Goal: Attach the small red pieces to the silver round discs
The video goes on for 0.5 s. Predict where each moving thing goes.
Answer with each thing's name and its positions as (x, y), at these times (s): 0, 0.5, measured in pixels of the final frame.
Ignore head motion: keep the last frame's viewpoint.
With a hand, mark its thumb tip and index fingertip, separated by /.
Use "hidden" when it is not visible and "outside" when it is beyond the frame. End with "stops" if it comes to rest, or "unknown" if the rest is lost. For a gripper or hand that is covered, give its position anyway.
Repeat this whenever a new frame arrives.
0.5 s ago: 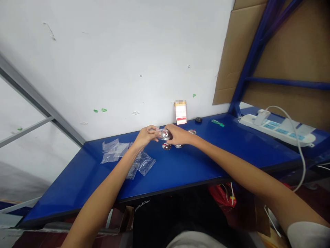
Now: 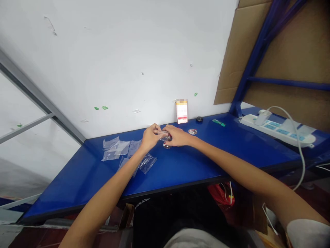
small clear plastic bag with a silver disc: (164, 135) (167, 127)
right hand: (166, 143)/(164, 136) (162, 136)/(166, 128)

